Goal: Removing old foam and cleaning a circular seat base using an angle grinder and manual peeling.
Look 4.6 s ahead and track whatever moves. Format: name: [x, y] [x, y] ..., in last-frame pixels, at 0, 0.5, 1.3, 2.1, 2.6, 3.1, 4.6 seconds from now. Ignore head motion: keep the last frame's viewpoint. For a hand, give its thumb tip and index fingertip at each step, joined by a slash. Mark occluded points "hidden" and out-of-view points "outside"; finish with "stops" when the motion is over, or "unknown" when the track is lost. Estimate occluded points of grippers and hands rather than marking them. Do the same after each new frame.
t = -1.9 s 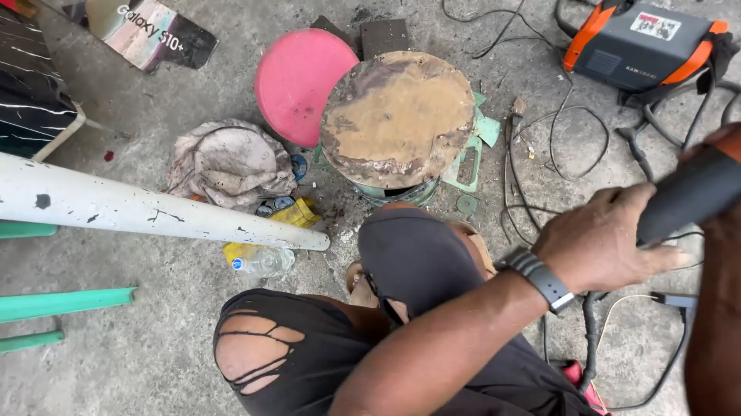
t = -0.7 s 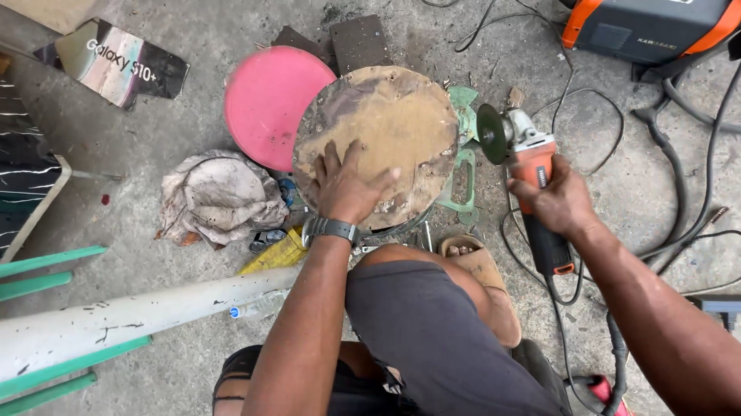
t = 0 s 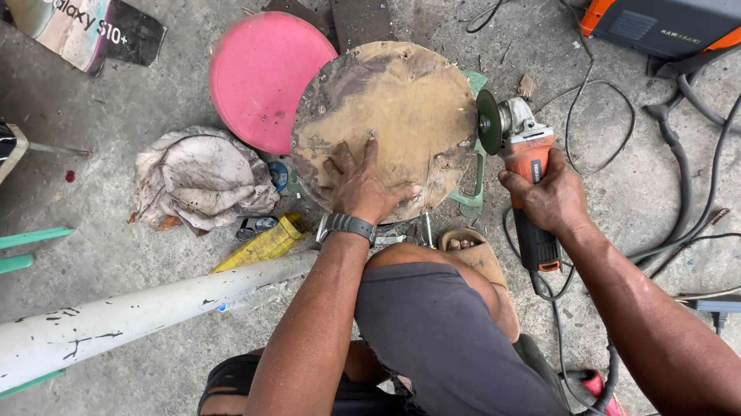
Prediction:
orange and black angle grinder: [531, 183] [537, 171] [541, 133] [540, 102] [546, 155] [615, 228] [703, 202]
left hand: [421, 185]/[370, 137] [420, 186]/[369, 138] [418, 193]/[371, 139] [419, 192]/[370, 139] [419, 189]/[368, 138] [305, 173]/[295, 184] [709, 244]/[682, 183]
right hand: [501, 178]/[535, 167] [505, 169]/[541, 154] [515, 135]/[535, 114] [508, 106]/[529, 89] [517, 159]/[533, 126] [591, 219]/[609, 196] [683, 216]/[670, 220]

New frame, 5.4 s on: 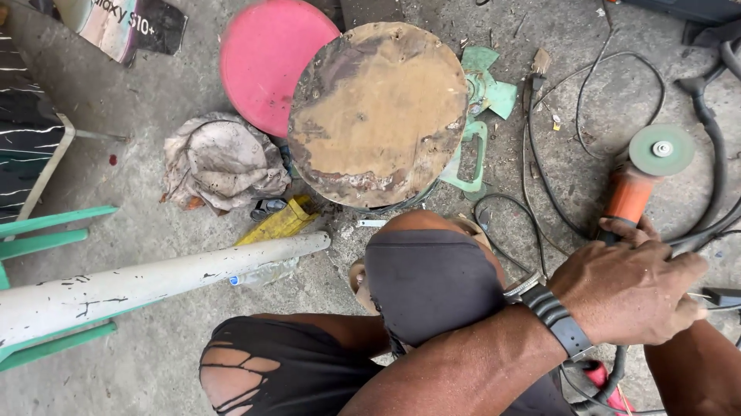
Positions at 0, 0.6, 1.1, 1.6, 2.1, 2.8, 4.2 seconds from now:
orange and black angle grinder: [631, 196] [633, 185] [547, 168] stops
round wooden seat base with yellow foam: [377, 114] [377, 114] [371, 110] [353, 112] [358, 140] [269, 111] [273, 129]
torn yellow foam piece: hidden hidden hidden [373, 152] [373, 152] [373, 152] [354, 212]
left hand: [699, 302]/[684, 273] [292, 154]/[278, 144] [314, 148]/[314, 144] [274, 156]/[234, 139] [226, 193]/[257, 183] [259, 176]/[255, 157] [241, 176]/[246, 186]
right hand: [598, 232]/[611, 210] [621, 208]/[660, 201] [449, 75]/[478, 53] outside [464, 69]/[456, 55] [312, 174]/[345, 91] [363, 221]/[360, 214]

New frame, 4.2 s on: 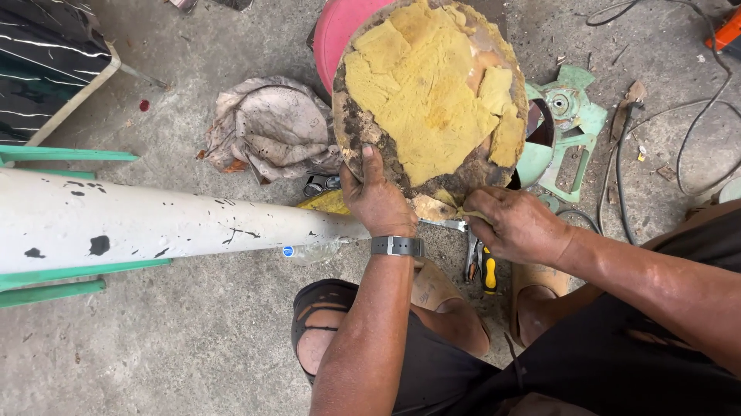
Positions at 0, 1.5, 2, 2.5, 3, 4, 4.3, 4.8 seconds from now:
round wooden seat base with yellow foam: [431, 102] [423, 94] [433, 96] [428, 99] [424, 102] [393, 81] [426, 88] [434, 133]
torn yellow foam piece: [461, 208] [463, 264] stops
small yellow foam scrap: [507, 139] [507, 139] [496, 126] [495, 138] [504, 115] [470, 249] hidden hidden
yellow foam chunk: [496, 90] [496, 90] [496, 90] [496, 90] [496, 90] [496, 90] [496, 90] [501, 148]
left hand: [368, 146]/[369, 158] [355, 131]/[353, 141] [375, 150]/[370, 144] [373, 159]/[355, 147] [360, 153]/[348, 146] [329, 135]/[324, 140] [344, 139]/[345, 152] [352, 154]/[350, 167]
right hand: [472, 219]/[469, 212] [504, 165]/[522, 133] [475, 150]/[509, 119] [480, 135]/[512, 100] [505, 129]/[507, 106] [482, 263]/[457, 256] [488, 186]/[480, 143] [500, 170]/[499, 140]

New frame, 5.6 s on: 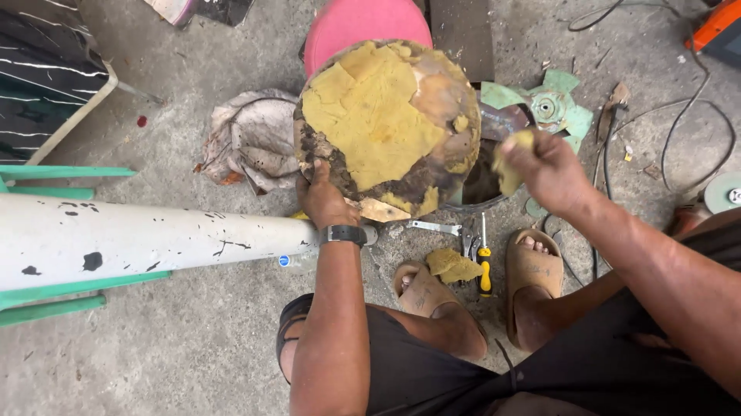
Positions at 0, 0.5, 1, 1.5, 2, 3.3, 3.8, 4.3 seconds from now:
round wooden seat base with yellow foam: [388, 129] [412, 114] [428, 112] [426, 112] [423, 113] [413, 111] [411, 114] [408, 117]
yellow foam chunk: [512, 159] [458, 278] stops
large yellow foam strip: hidden hidden [450, 161] [447, 164] [443, 164] [426, 176] [418, 208] [407, 246]
left hand: [318, 159]/[304, 173] [366, 171]/[363, 176] [384, 175]/[379, 180] [387, 175]/[373, 174] [391, 172]/[342, 166] [373, 172]/[333, 166] [371, 169]/[339, 165] [370, 161]/[342, 161]
right hand: [505, 146]/[504, 159] [429, 155]/[464, 114] [450, 143]/[465, 123] [444, 143]/[459, 134] [440, 140]/[456, 135] [425, 194]/[421, 183] [420, 237]/[420, 232] [415, 292]/[410, 284]

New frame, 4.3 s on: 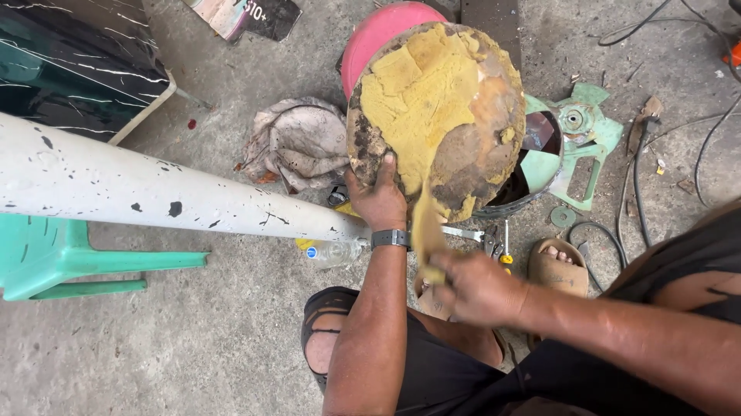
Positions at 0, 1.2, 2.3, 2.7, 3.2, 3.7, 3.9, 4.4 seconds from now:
round wooden seat base with yellow foam: [435, 122] [465, 130] [438, 124] [431, 118] [432, 125] [438, 119] [441, 125] [445, 122]
large yellow foam strip: [427, 237] [480, 259] stops
left hand: [398, 161]/[371, 161] [421, 190]/[398, 179] [398, 163]/[384, 166] [386, 165]/[383, 165] [390, 165]/[389, 169] [403, 163]/[399, 170] stops
right hand: [434, 285]/[429, 278] [491, 94]/[515, 99] [453, 138]/[485, 119] [419, 190]/[448, 145] [444, 181]/[444, 149] [425, 198]/[445, 149] [454, 182]/[453, 145] [439, 187]/[453, 152]

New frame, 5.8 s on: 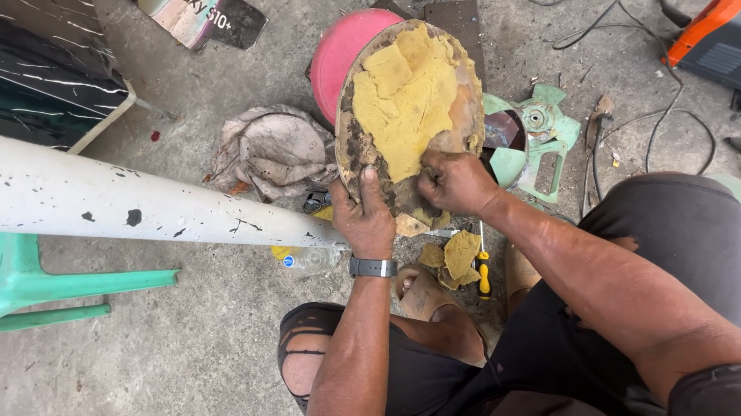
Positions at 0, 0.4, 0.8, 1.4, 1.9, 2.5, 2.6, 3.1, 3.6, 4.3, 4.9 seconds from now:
round wooden seat base with yellow foam: [410, 125] [406, 126] [401, 126] [394, 109] [394, 168] [406, 164] [405, 163] [390, 179] [430, 180] [424, 158] [423, 157]
crumpled yellow foam piece: [408, 159] [399, 155] [394, 149] [398, 109] [528, 21] [502, 187] [493, 209] hidden hidden [457, 244] [457, 244]
left hand: [369, 176]/[353, 169] [358, 174]/[331, 165] [361, 162]/[346, 160] [364, 155]/[338, 160] [337, 183]/[306, 180] [388, 192]/[347, 158] [381, 189]/[345, 170] [331, 178]/[326, 162] [348, 157]/[356, 144] [403, 190]/[374, 169] [394, 187]/[369, 163]
right hand: [419, 175]/[422, 172] [418, 160]/[419, 145] [407, 159]/[393, 142] [397, 116]/[410, 106] [530, 17]/[532, 15] [490, 191]/[501, 190] [503, 216]/[494, 207] [452, 194]/[436, 136] [458, 179]/[440, 136] [449, 157]/[445, 129] [465, 163]/[453, 129]

